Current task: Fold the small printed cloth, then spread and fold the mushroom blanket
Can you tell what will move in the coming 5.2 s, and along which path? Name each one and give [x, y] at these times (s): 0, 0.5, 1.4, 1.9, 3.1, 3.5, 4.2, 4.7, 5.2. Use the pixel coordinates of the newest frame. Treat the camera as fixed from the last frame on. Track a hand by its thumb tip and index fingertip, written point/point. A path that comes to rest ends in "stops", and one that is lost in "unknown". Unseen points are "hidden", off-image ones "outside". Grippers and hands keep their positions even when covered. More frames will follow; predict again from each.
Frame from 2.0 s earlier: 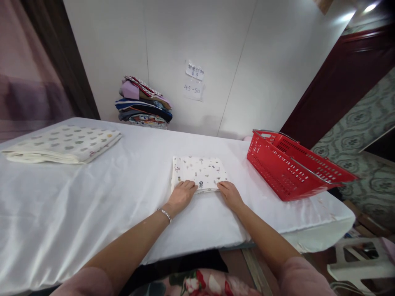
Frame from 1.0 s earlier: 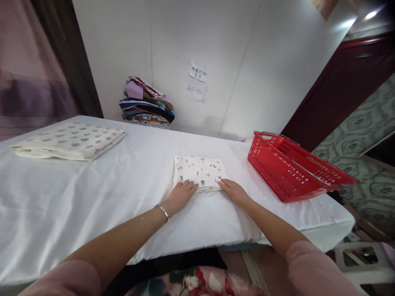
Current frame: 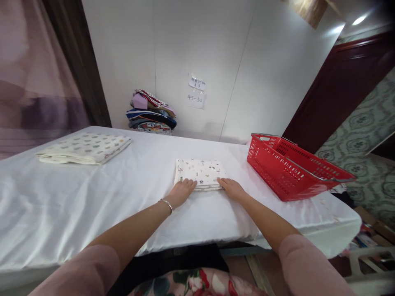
small white printed cloth: [200, 173] [199, 172] [191, 187] stops
left hand: [184, 190]/[196, 185] [183, 185]/[195, 179] [169, 162]/[179, 157] [171, 167]/[177, 166] [178, 166]/[178, 167] [177, 166]/[176, 167] [181, 167]/[177, 168] stops
right hand: [225, 187]/[217, 180] [227, 183]/[217, 176] [219, 162]/[211, 153] [209, 167]/[206, 163] [205, 167]/[205, 167] [204, 165]/[206, 166] [202, 166]/[201, 167] [196, 165]/[197, 167] [194, 167]/[192, 163]

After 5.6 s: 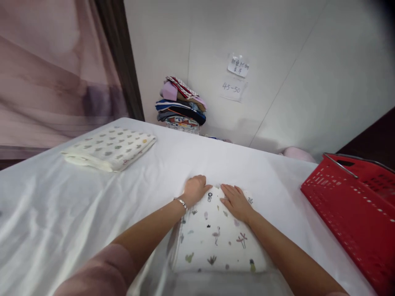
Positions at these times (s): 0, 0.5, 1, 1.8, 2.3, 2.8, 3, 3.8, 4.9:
left hand: [211, 186]/[206, 187] [212, 208]/[208, 191] [190, 199]/[184, 198] [186, 198]/[188, 195] [187, 194]/[190, 193] [185, 193]/[189, 194] [185, 193]/[189, 194] [185, 193]/[189, 194] [188, 195]/[188, 188]
right hand: [223, 200]/[219, 186] [215, 206]/[215, 191] [214, 203]/[214, 189] [196, 193]/[193, 189] [195, 192]/[194, 191] [195, 190]/[193, 192] [194, 190]/[192, 189] [195, 192]/[193, 189] [192, 186]/[191, 187]

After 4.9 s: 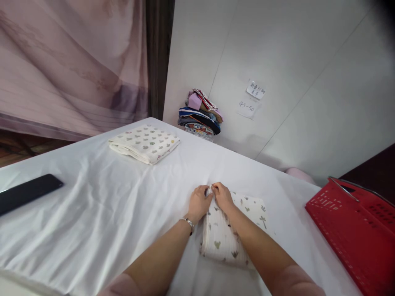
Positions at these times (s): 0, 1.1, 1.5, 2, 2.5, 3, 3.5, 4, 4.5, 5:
small white printed cloth: [235, 225] [237, 222] [235, 223] [232, 221] [233, 222] [249, 231] stops
left hand: [210, 194]/[210, 188] [214, 192]/[216, 185] [215, 197]/[213, 187] [215, 196]/[213, 186] [212, 196]/[211, 186] [206, 238]/[206, 239] [213, 234]/[210, 237] [206, 228]/[207, 234] [208, 223]/[207, 228] [209, 217]/[207, 221]
right hand: [213, 187]/[211, 187] [210, 198]/[207, 185] [230, 202]/[226, 190] [247, 204]/[249, 194] [243, 208]/[243, 196] [219, 243]/[213, 229] [219, 245]/[214, 228] [220, 245]/[215, 229] [218, 251]/[212, 234] [217, 250]/[212, 233]

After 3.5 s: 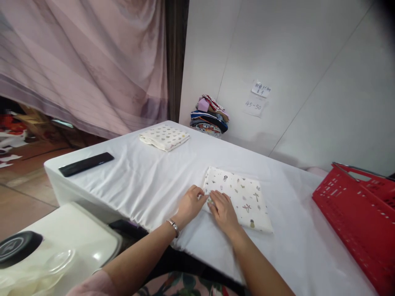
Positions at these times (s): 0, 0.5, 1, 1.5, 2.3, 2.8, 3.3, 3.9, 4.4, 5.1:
small white printed cloth: [236, 197] [237, 198] [237, 198] [236, 198] [236, 198] [235, 197] [235, 196] [232, 195] [228, 196] [229, 195]
left hand: [206, 196]/[204, 197] [202, 194]/[202, 197] [204, 191]/[203, 194] [205, 187]/[204, 190] [206, 179]/[206, 181] [207, 175]/[206, 179] [213, 176]/[213, 172] [218, 184]/[217, 176] [224, 180]/[219, 170] [224, 180]/[220, 170]
right hand: [211, 204]/[208, 194] [211, 205]/[209, 194] [209, 208]/[206, 197] [209, 207]/[206, 197] [210, 207]/[206, 197] [209, 207]/[206, 195] [205, 210]/[204, 194] [223, 218]/[221, 202] [242, 188]/[245, 179] [250, 198]/[252, 190]

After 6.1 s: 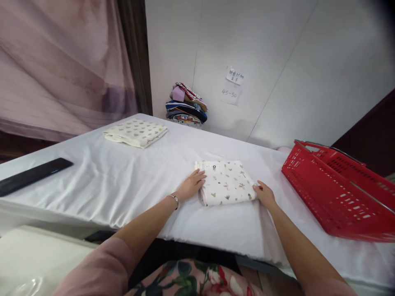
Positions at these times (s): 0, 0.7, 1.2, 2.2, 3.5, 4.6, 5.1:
left hand: [204, 180]/[207, 176] [201, 201]/[202, 203] [203, 201]/[204, 204] [202, 203]/[203, 206] [204, 198]/[201, 202] stops
right hand: [255, 185]/[257, 181] [210, 199]/[209, 202] stops

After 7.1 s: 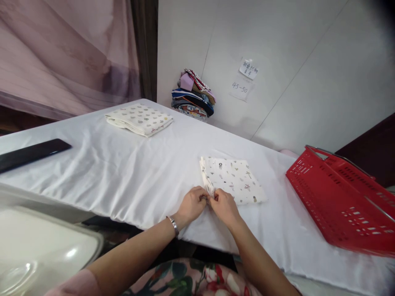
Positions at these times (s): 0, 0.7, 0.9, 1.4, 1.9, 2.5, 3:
left hand: [201, 201]/[209, 200] [203, 200]/[209, 200] [204, 198]/[209, 199] [202, 200]/[212, 200] [202, 201]/[212, 202] [200, 200]/[208, 202] [205, 162]/[202, 160]

